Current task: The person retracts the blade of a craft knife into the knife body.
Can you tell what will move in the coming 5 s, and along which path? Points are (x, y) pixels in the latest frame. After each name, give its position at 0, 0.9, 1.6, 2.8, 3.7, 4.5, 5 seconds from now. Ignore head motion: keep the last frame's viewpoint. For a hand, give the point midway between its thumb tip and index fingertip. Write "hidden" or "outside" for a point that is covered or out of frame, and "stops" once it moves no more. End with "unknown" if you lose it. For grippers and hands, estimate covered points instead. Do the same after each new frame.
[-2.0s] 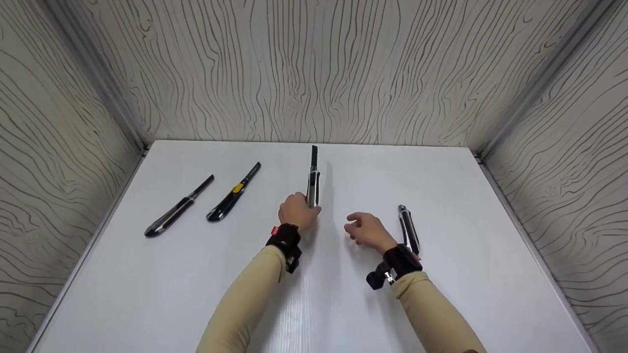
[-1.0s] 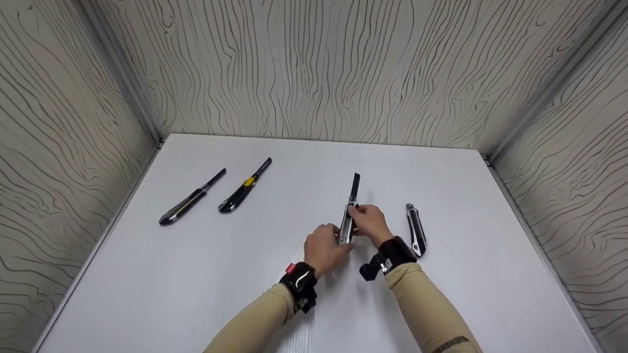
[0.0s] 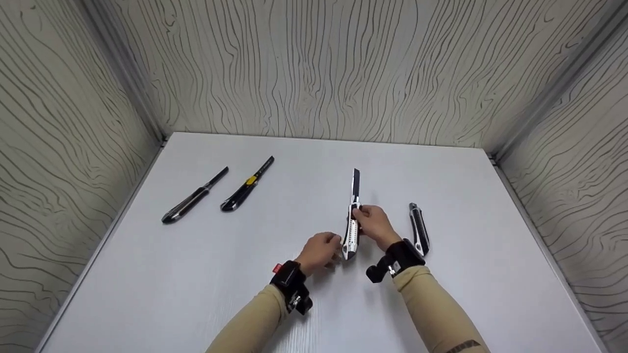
left hand: (349, 249) (359, 255) (360, 259) (359, 260) (356, 260) (354, 257) (353, 255)

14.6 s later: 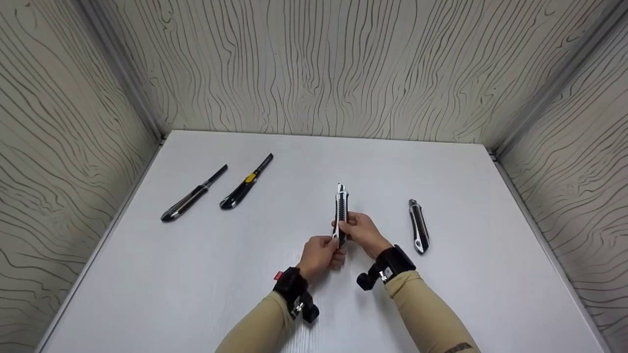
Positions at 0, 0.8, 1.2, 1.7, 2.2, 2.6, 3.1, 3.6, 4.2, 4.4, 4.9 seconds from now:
silver and black craft knife: (341, 216) (342, 213) (342, 213) (340, 214) (340, 214) (342, 216) (352, 218) (373, 220) (390, 224) stops
left hand: (350, 252) (348, 247) (349, 247) (348, 249) (348, 249) (349, 251) (360, 253) (380, 258) (394, 258) (392, 261) (382, 256)
right hand: (345, 230) (346, 226) (347, 227) (347, 228) (346, 229) (348, 230) (358, 233) (381, 235) (398, 238) stops

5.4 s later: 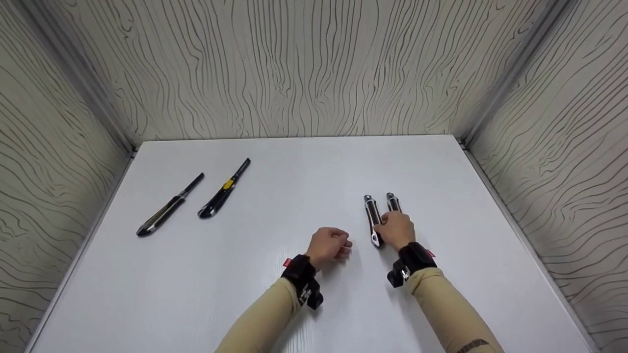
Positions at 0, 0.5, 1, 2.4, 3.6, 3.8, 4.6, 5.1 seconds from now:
black and yellow craft knife: (222, 194) (222, 194) (222, 194) (224, 190) (234, 186) (250, 189) (303, 202) (321, 209)
left hand: (355, 246) (330, 234) (269, 225) (222, 217) (237, 213) (251, 217) (303, 228) (319, 234)
right hand: (385, 232) (374, 224) (335, 228) (315, 231) (320, 232) (321, 231) (328, 220) (334, 212)

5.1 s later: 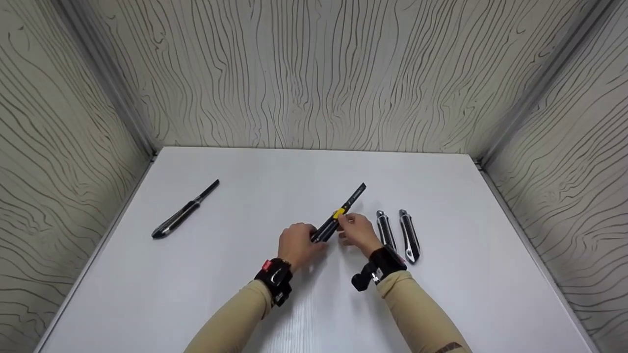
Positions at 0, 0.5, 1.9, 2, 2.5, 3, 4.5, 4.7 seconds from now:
left hand: (330, 248) (334, 253) (340, 261) (341, 261) (342, 264) stops

